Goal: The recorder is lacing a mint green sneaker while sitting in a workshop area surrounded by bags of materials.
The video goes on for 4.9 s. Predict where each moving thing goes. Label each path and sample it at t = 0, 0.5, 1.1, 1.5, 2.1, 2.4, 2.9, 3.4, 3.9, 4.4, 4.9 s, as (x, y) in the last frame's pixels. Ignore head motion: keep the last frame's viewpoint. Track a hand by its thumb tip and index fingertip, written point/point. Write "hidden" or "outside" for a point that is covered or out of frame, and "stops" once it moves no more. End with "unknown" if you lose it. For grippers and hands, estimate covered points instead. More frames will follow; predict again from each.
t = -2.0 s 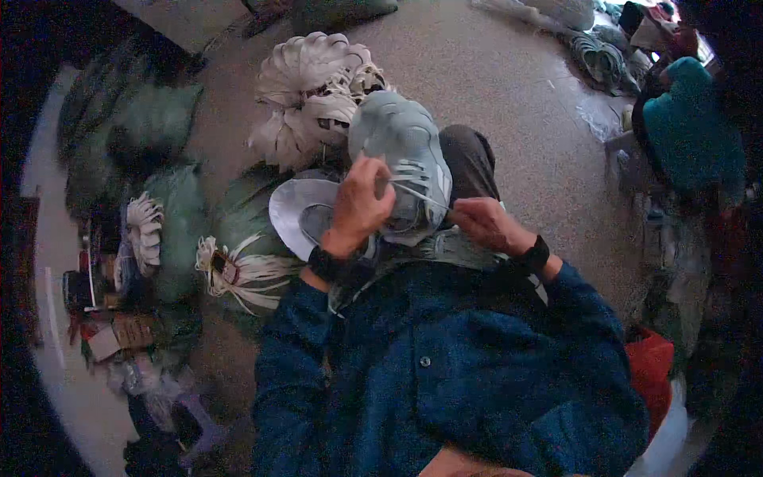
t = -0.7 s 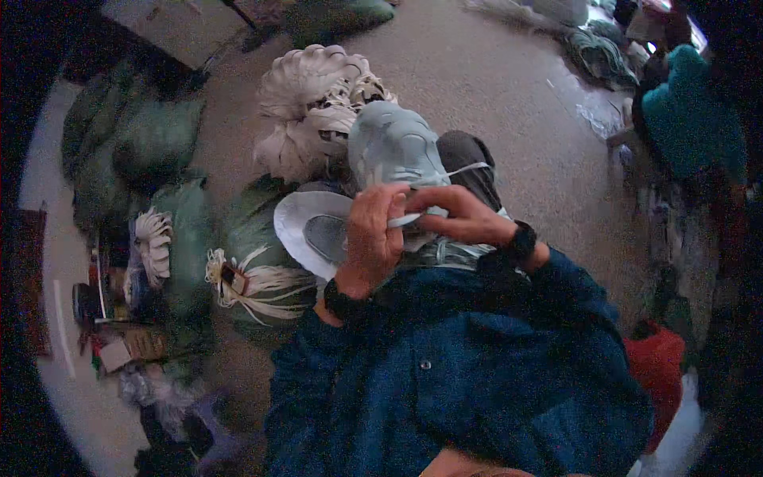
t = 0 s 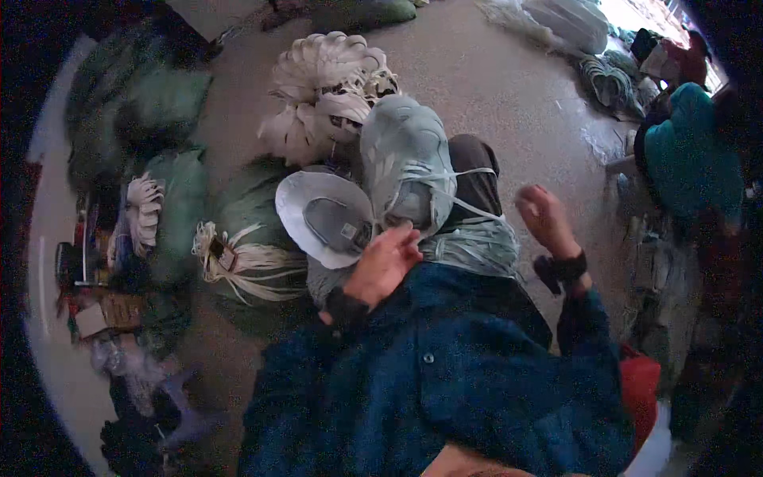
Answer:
mint green shoelace: (434, 182) (436, 182) (451, 192) (471, 198) (434, 182) (435, 182) (431, 182) (424, 183) (374, 179) (420, 181) (425, 184)
left hand: (404, 225)/(408, 224) (412, 200)/(425, 198) (405, 194)/(418, 188) (406, 195)/(417, 189) (413, 197)/(428, 194) (411, 194)/(426, 193) (417, 199)/(426, 194) (428, 213)/(425, 194) (420, 203)/(413, 189) (427, 201)/(415, 185) (429, 222)/(424, 194)
right hand: (523, 209)/(525, 202) (442, 205)/(450, 192) (577, 185)/(554, 178) (672, 225)/(665, 227) (443, 201)/(446, 201) (448, 197)/(449, 199) (439, 198)/(440, 198) (439, 190)/(439, 185) (335, 70)/(342, 64) (424, 159)/(419, 153) (439, 224)/(440, 212)

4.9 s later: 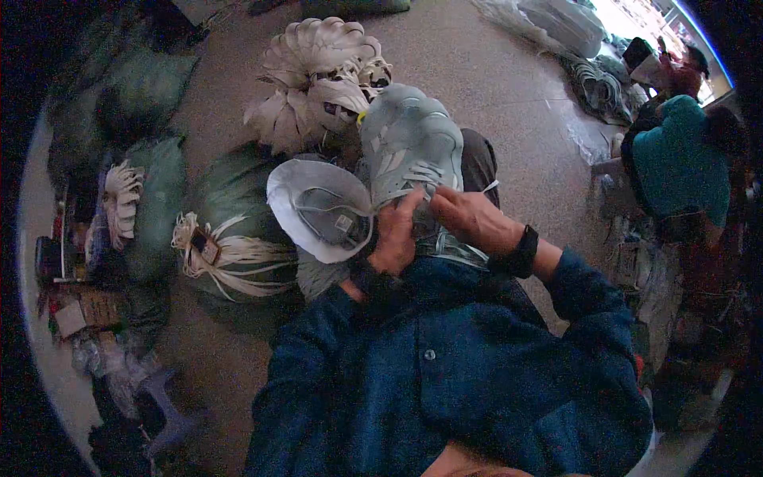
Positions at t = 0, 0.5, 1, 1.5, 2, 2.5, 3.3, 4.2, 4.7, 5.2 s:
mint green sneaker upper: (412, 155) (411, 154) (423, 175) (408, 151) (414, 155) (412, 153) (406, 146) (405, 149) (414, 154) (410, 154)
mint green shoelace: (424, 178) (422, 176) (380, 177) (401, 176) (429, 187) (404, 171) (387, 168) (385, 169) (418, 174) (417, 179)
left hand: (427, 217)/(421, 188) (430, 216)/(424, 196) (417, 192)/(407, 172) (420, 198)/(425, 187) (419, 186)/(424, 177) (424, 207)/(421, 178) (422, 191)/(421, 183) (414, 192)/(418, 189) (420, 190)/(428, 187) (426, 204)/(431, 194)
right hand: (438, 219)/(439, 207) (440, 196)/(445, 191) (331, 134)/(315, 136) (426, 190)/(432, 188) (503, 215)/(508, 217) (435, 174)/(435, 171) (428, 182)/(426, 178) (424, 185)/(424, 180) (451, 191)/(455, 186) (451, 200)/(456, 206)

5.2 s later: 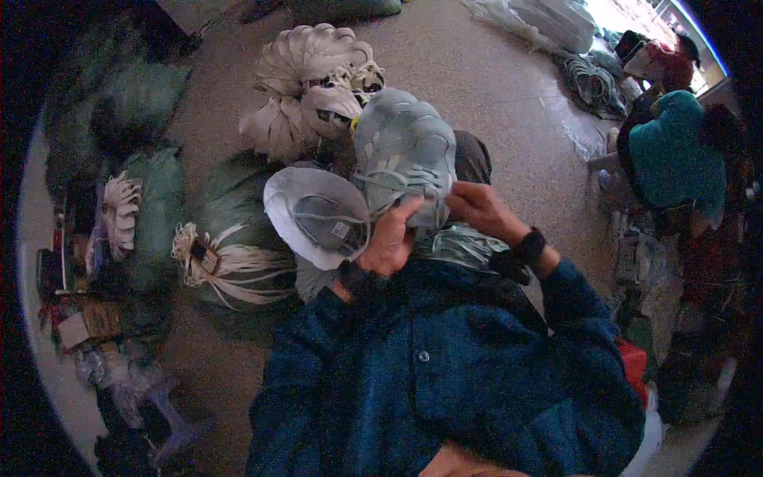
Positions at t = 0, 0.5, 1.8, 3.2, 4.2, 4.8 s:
mint green shoelace: (412, 182) (418, 188) (422, 188) (415, 181) (414, 183) (399, 202)
left hand: (422, 207)/(427, 197) (400, 237)/(398, 238) (433, 210)/(428, 203) (429, 204)/(432, 194) (388, 207)/(387, 207) (319, 229)/(317, 239)
right hand: (447, 202)/(452, 208) (529, 203)/(533, 199) (608, 210)/(602, 216) (446, 204)/(451, 204) (444, 192)/(448, 186) (440, 205)/(445, 194)

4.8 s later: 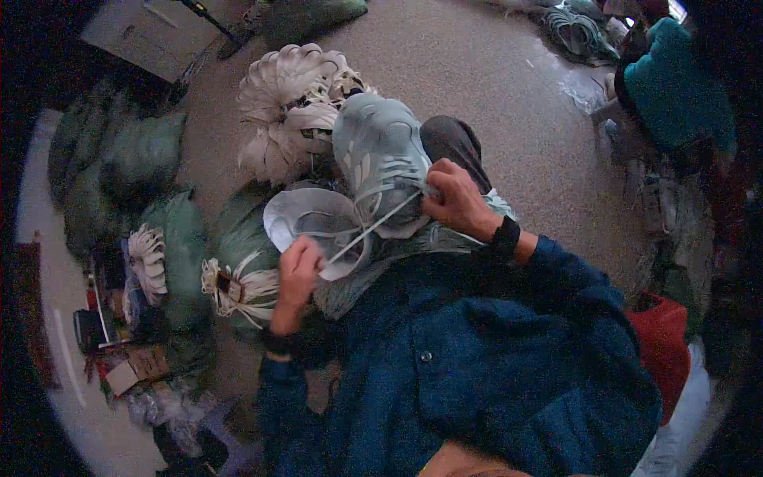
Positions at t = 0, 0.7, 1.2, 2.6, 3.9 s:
mint green shoelace: (389, 203) (401, 178) (385, 179) (402, 175) (395, 160)
left hand: (316, 245)/(318, 255) (382, 195)/(382, 181) (361, 198)/(368, 184) (372, 186)/(372, 182) (364, 190)/(361, 188)
right hand: (430, 196)/(433, 184) (426, 201)/(425, 179) (396, 187)/(396, 176) (410, 205)/(400, 201) (375, 183)/(379, 191)

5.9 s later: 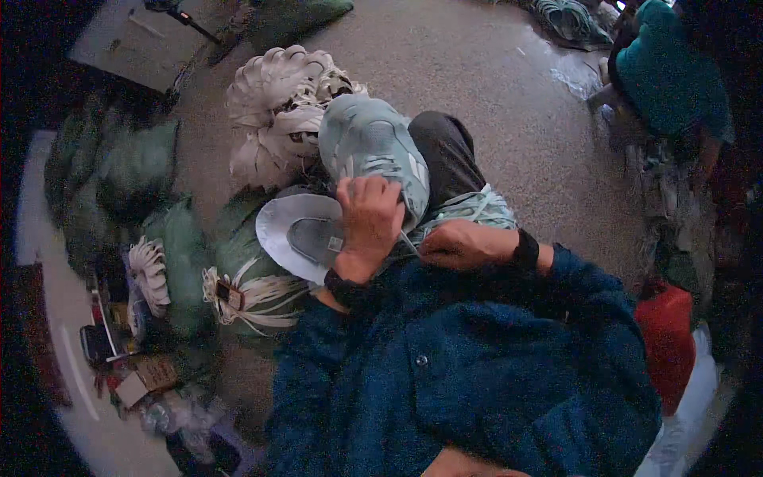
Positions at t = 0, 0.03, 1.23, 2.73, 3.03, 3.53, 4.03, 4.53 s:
mint green shoelace: (384, 171) (385, 170) (383, 188) (390, 186) (378, 182) stops
left hand: (399, 203)/(398, 188) (400, 202)/(399, 187) (272, 235)/(277, 227) (408, 209)/(401, 204) (409, 205)/(404, 203) (409, 206)/(405, 204) (407, 200)/(409, 197) (377, 227)/(376, 224)
right hand: (430, 261)/(434, 257) (429, 261)/(433, 257) (569, 129)/(561, 145) (471, 178)/(465, 171) (429, 194)/(434, 189) (423, 200)/(427, 194) (423, 201)/(425, 192) (419, 184)/(414, 174)

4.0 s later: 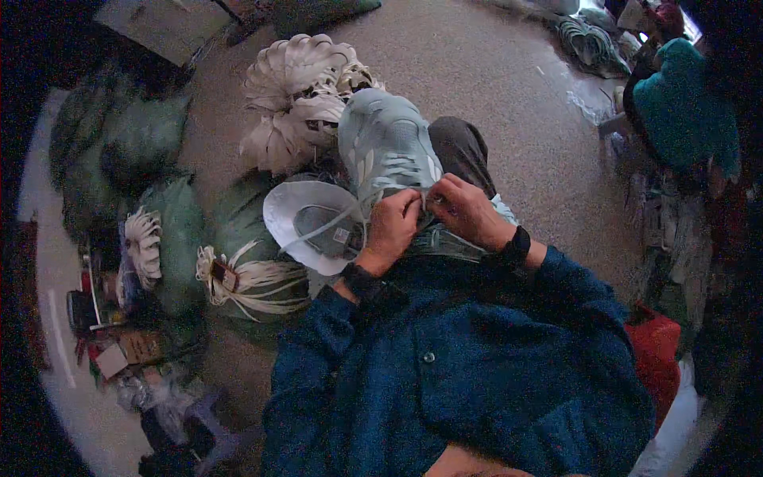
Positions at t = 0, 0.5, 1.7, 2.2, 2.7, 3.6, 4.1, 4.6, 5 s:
left hand: (419, 200)/(421, 197) (387, 223)/(386, 219) (378, 215)/(369, 205) (386, 194)/(387, 179) (347, 213)/(350, 204) (349, 183)/(352, 185) (359, 188)/(363, 187) (373, 189)/(374, 186) (371, 188)/(371, 186)
right hand: (435, 203)/(438, 194) (434, 185)/(431, 175) (426, 211)/(434, 196) (421, 188)/(408, 169) (461, 148)/(454, 157) (389, 195)/(390, 198) (398, 196)/(398, 200) stops

